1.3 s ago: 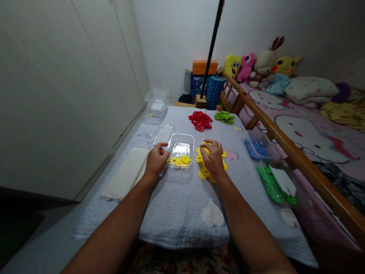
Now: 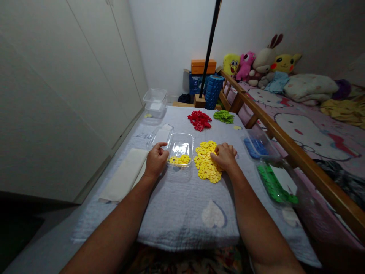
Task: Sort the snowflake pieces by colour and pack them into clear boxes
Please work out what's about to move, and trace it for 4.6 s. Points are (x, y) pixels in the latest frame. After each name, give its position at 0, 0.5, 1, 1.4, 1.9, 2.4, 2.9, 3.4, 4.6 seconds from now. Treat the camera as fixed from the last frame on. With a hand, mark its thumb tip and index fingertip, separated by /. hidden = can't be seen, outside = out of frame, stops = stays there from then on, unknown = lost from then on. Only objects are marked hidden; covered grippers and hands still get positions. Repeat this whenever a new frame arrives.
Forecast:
yellow snowflake piece: hidden (199, 150) (185, 155) (185, 155) (185, 155) (185, 155) (185, 155) (185, 155) hidden
yellow snowflake piece: hidden hidden hidden hidden hidden hidden hidden (194, 146) (187, 151)
left hand: (167, 152)/(167, 146) (167, 152)/(167, 146) (167, 152)/(167, 146) (167, 151)/(168, 146) (166, 152)/(167, 146) (170, 152)/(171, 149) (169, 143)/(170, 139) stops
right hand: (213, 154)/(215, 153) (203, 148)/(205, 150) (190, 155)/(189, 156) (197, 174)/(199, 159) (196, 164)/(198, 152) (204, 150)/(203, 147) (195, 156)/(194, 152) (197, 144)/(196, 145) (215, 144)/(212, 140)

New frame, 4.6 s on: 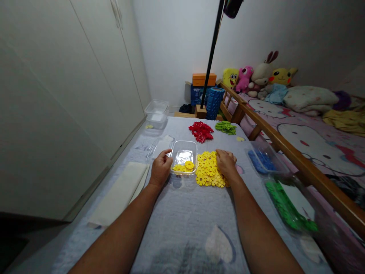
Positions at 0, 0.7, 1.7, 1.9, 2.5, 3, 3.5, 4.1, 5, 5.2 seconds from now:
yellow snowflake piece: hidden (210, 151) (189, 164) (189, 164) (189, 164) (189, 164) hidden hidden hidden hidden
yellow snowflake piece: hidden hidden hidden hidden hidden hidden (200, 160) (190, 164) hidden hidden
right hand: (218, 156)/(214, 152) (211, 151)/(211, 151) (196, 161)/(191, 160) (215, 155)/(212, 153) (229, 169)/(226, 167) (226, 167)/(224, 165) (205, 161)/(205, 161) (196, 165)/(194, 166) (211, 168)/(211, 165) (209, 168)/(210, 164)

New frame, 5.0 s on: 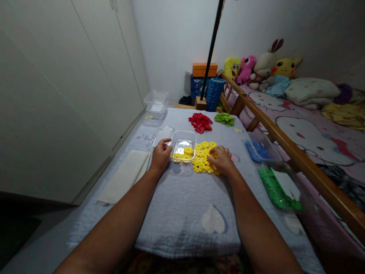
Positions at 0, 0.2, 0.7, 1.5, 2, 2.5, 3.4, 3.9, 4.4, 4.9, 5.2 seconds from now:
yellow snowflake piece: hidden hidden (208, 155) (185, 151) hidden hidden hidden hidden hidden hidden hidden
yellow snowflake piece: hidden hidden hidden hidden hidden (199, 147) (186, 148) hidden hidden hidden hidden
right hand: (209, 157)/(209, 154) (207, 157)/(208, 154) (209, 154)/(210, 154) (188, 148)/(186, 149) (201, 150)/(200, 147) (203, 150)/(202, 150) (189, 150)/(187, 149) (204, 148)/(200, 145) (198, 152)/(196, 150) (203, 147)/(201, 147) (200, 144)/(196, 145)

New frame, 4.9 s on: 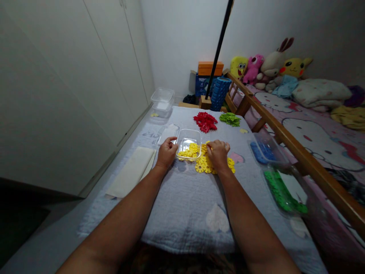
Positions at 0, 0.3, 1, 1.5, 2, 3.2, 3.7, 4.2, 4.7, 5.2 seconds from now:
yellow snowflake piece: (205, 146) (202, 148) (193, 147) hidden hidden hidden hidden hidden hidden hidden
yellow snowflake piece: hidden hidden hidden hidden hidden hidden hidden hidden (205, 146) (193, 146)
right hand: (208, 146)/(206, 146) (205, 143)/(202, 144) (199, 147)/(195, 145) (205, 151)/(202, 147) (204, 153)/(202, 152) (200, 147)/(201, 149) (209, 144)/(206, 143) (206, 154)/(205, 150) (209, 146)/(207, 146) (199, 147)/(196, 147)

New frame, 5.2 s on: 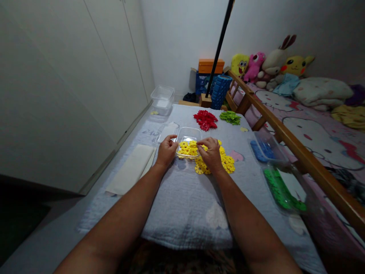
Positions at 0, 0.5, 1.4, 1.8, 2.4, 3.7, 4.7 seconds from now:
yellow snowflake piece: hidden hidden hidden (207, 142) (192, 143) hidden hidden
yellow snowflake piece: hidden hidden hidden hidden hidden (208, 144) (194, 142)
right hand: (199, 145)/(196, 145) (202, 143)/(199, 142) (204, 151)/(203, 149) (211, 141)/(207, 142) (195, 148)/(191, 147) (210, 147)/(208, 145) (197, 144)/(195, 145)

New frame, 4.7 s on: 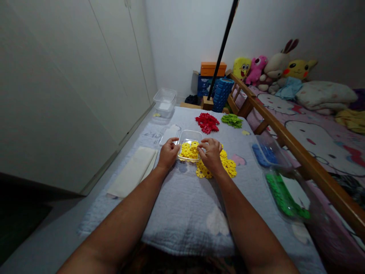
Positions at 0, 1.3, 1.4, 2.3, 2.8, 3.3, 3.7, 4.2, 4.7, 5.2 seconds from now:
yellow snowflake piece: hidden (210, 147) (212, 144) (194, 144) (195, 144) hidden hidden hidden hidden hidden
yellow snowflake piece: hidden hidden hidden hidden hidden hidden hidden hidden (216, 144) (195, 144)
right hand: (199, 147)/(197, 148) (214, 146)/(212, 145) (215, 144)/(213, 143) (198, 148)/(194, 148) (203, 145)/(199, 145) (224, 149)/(223, 145) (221, 150)/(220, 145) (220, 152)/(217, 145) (219, 143)/(219, 144) (200, 146)/(197, 147)

